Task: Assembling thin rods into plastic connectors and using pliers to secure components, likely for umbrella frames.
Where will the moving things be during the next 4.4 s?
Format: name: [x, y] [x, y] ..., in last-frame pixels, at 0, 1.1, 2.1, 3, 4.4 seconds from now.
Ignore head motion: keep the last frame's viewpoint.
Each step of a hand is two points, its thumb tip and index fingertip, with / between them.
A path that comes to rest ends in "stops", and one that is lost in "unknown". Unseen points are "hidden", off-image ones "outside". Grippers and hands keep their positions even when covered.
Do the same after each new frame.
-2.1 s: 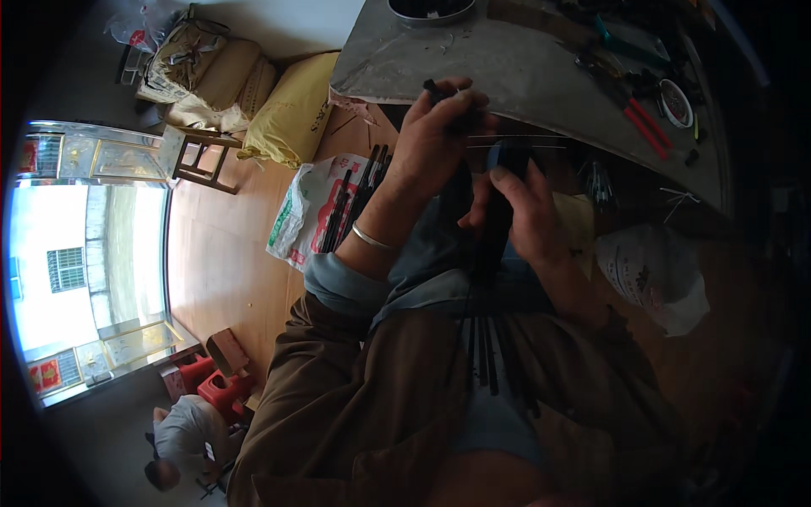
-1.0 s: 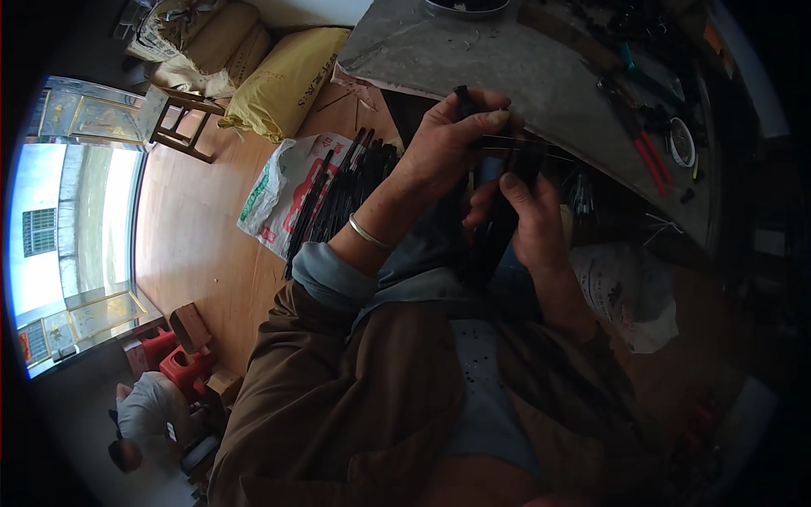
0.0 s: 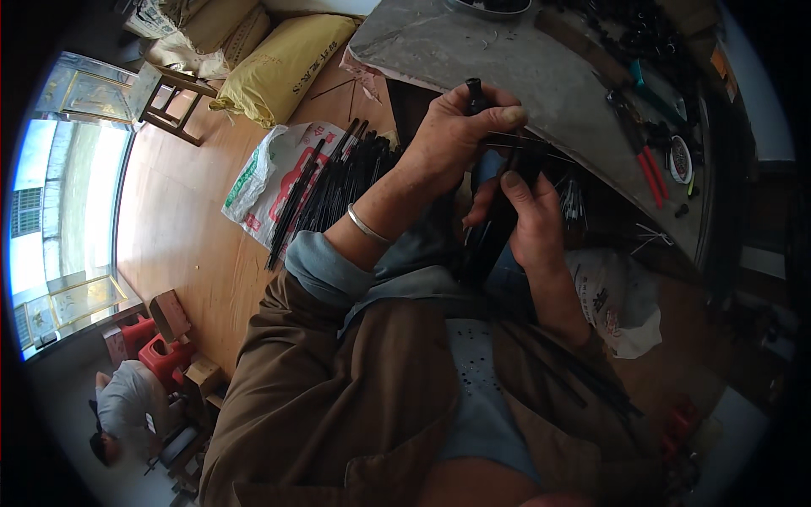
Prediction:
black plastic umbrella runner: [476, 98] [467, 125] [473, 136] [518, 82] [522, 101]
left hand: [512, 110]/[514, 107] [505, 147]/[504, 132] [503, 149]/[505, 147] [522, 68]/[540, 75] [532, 92]/[545, 79]
right hand: [511, 172]/[495, 169] [506, 171]/[502, 162] [494, 177]/[477, 185] [505, 165]/[505, 144] [504, 164]/[505, 155]

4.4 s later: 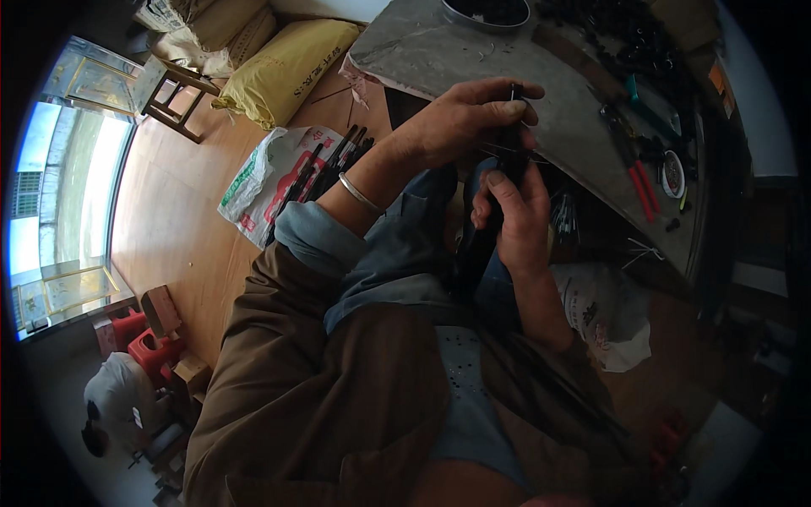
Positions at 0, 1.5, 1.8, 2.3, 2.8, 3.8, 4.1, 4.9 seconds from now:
black umbrella frame with ribs: [484, 228] [485, 232] [487, 232] [486, 231] [486, 238] [497, 252] stops
black plastic umbrella runner: [513, 112] [507, 115] [510, 115] [505, 122] [513, 128] [531, 141] [535, 142] [538, 142]
left hand: [522, 103]/[537, 91] [508, 103]/[527, 89] [504, 90]/[518, 87] [503, 162]/[500, 141] [509, 166]/[515, 147] [516, 178]/[528, 161] [516, 185]/[533, 163] [520, 177]/[538, 161]
right hand: [492, 173]/[495, 165] [504, 174]/[496, 169] [504, 172]/[498, 167] [496, 177]/[494, 172] [499, 183]/[484, 181] [506, 197]/[502, 206] [510, 197]/[506, 189] [520, 202]/[509, 193]

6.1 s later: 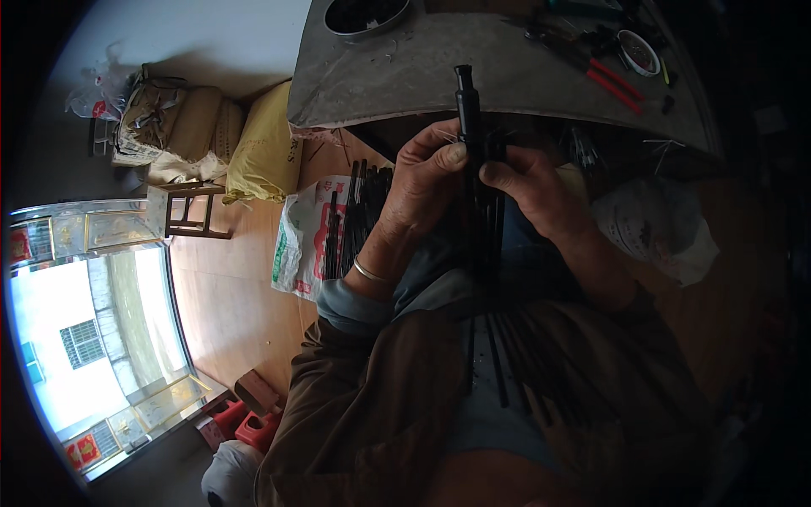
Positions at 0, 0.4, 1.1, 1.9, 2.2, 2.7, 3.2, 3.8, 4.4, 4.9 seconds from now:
black umbrella frame with ribs: [485, 226] [485, 227] [482, 225] [485, 200] [466, 165] [454, 164] [455, 172] [456, 174] [444, 176] [434, 190]
black plastic umbrella runner: [468, 103] [473, 106] [467, 107] [473, 86] [469, 60] [459, 62] [450, 69] [445, 72] [424, 81] [414, 91]
left hand: [460, 148]/[468, 125] [460, 156]/[466, 132] [451, 154]/[460, 136] [529, 310]/[549, 257] [459, 95]/[453, 79] [460, 98]/[457, 87] [452, 111]/[446, 94] [447, 116]/[443, 96] [430, 119]/[426, 103] [430, 128]/[434, 111]
right hand: [479, 168]/[478, 177] [480, 172]/[479, 181] [475, 169]/[463, 162] [479, 140]/[467, 140] [468, 110]/[460, 105] [466, 112]/[467, 95] [457, 129]/[463, 135] [458, 125]/[452, 132] [435, 138]/[444, 149] [429, 149]/[445, 158]

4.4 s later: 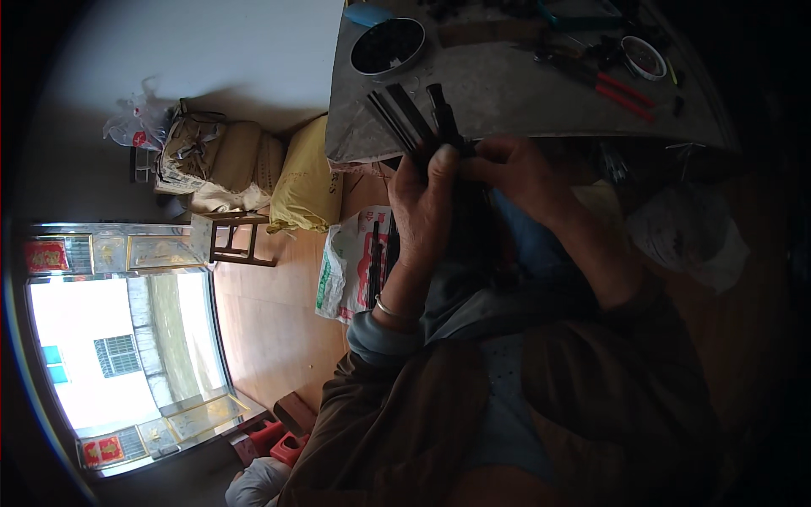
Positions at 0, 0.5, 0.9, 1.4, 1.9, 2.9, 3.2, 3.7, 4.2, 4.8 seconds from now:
black plastic umbrella runner: [444, 114] [435, 124] [440, 129] [451, 127] [443, 123] [456, 122] [435, 115] [426, 117] [428, 116] [426, 129]
left hand: [451, 149]/[447, 134] [450, 157]/[454, 142] [450, 163]/[458, 147] [455, 161]/[467, 145] [438, 148]/[464, 138] [450, 148]/[485, 151] [435, 137]/[465, 132] [426, 138]/[440, 115] [428, 138]/[452, 123] [428, 155]/[458, 137]
right hand: [458, 166]/[469, 175] [453, 177]/[470, 183] [456, 181]/[475, 186] [460, 182]/[480, 184] [459, 177]/[473, 181] [468, 176]/[454, 151] [453, 168]/[454, 142] [471, 153]/[468, 151] [474, 158]/[465, 171] [599, 84]/[609, 81]

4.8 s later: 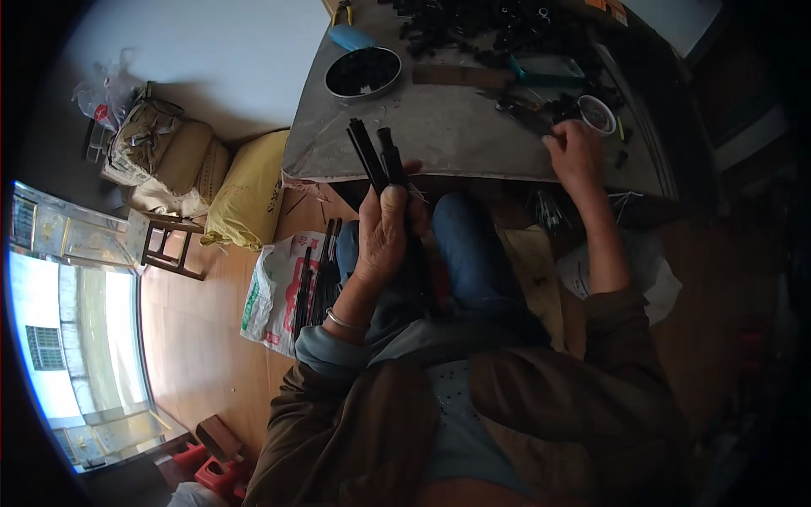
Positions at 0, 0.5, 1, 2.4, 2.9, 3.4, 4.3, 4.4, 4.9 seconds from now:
black plastic umbrella runner: [390, 156] [396, 145] [398, 145] [413, 153] [406, 157] [414, 156] [420, 148] stops
red-handled pliers: [542, 127] [552, 132] [484, 193] [484, 253] [482, 247] [486, 254] [508, 229] [497, 219] [503, 174]
left hand: [390, 180]/[417, 168] [397, 166]/[421, 183] [400, 165]/[419, 179] [402, 171]/[432, 192] [393, 174]/[429, 193] [399, 174]/[440, 198] [407, 163]/[441, 187] [403, 164]/[439, 188] [411, 164]/[434, 190]
right hand: [550, 136]/[560, 134] [555, 139]/[557, 146] [519, 211]/[509, 187] [509, 286]/[503, 287] [507, 291]/[490, 291] [493, 251]/[475, 269] [497, 250]/[514, 258] [501, 241]/[513, 238] [544, 177]/[536, 161]

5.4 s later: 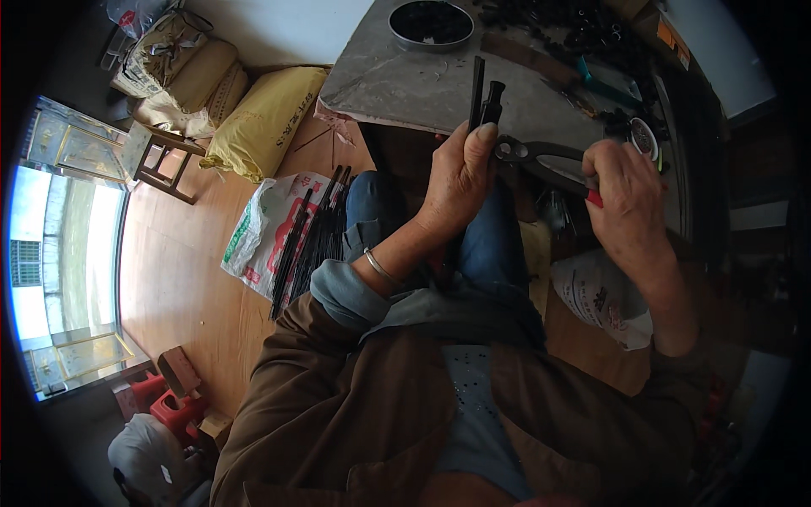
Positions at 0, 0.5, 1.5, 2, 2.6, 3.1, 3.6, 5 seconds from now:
black umbrella frame with ribs: [465, 186] [464, 192] [465, 206] [448, 196] [446, 206] [441, 193] [446, 187] [451, 184]
black plastic umbrella runner: [492, 108] [493, 122] [489, 139] [452, 121] [459, 134] [450, 114] [460, 109] [464, 101]
red-handled pliers: [568, 167] [552, 184] [549, 191] [537, 169] [528, 181] [516, 180] [522, 186] [515, 227]
left hand: [489, 125]/[493, 155] [471, 122]/[493, 175] [457, 134]/[487, 190] [443, 130]/[471, 149] [422, 125]/[465, 179] [438, 122]/[458, 156] [451, 117]/[470, 152] [468, 113]/[472, 129]
right hand: [598, 184]/[595, 170] [560, 210]/[576, 189] [557, 204]/[576, 185] [545, 184]/[566, 168] [532, 192]/[551, 173] [514, 201]/[528, 185] [523, 203]/[541, 195] [517, 236]/[523, 222]

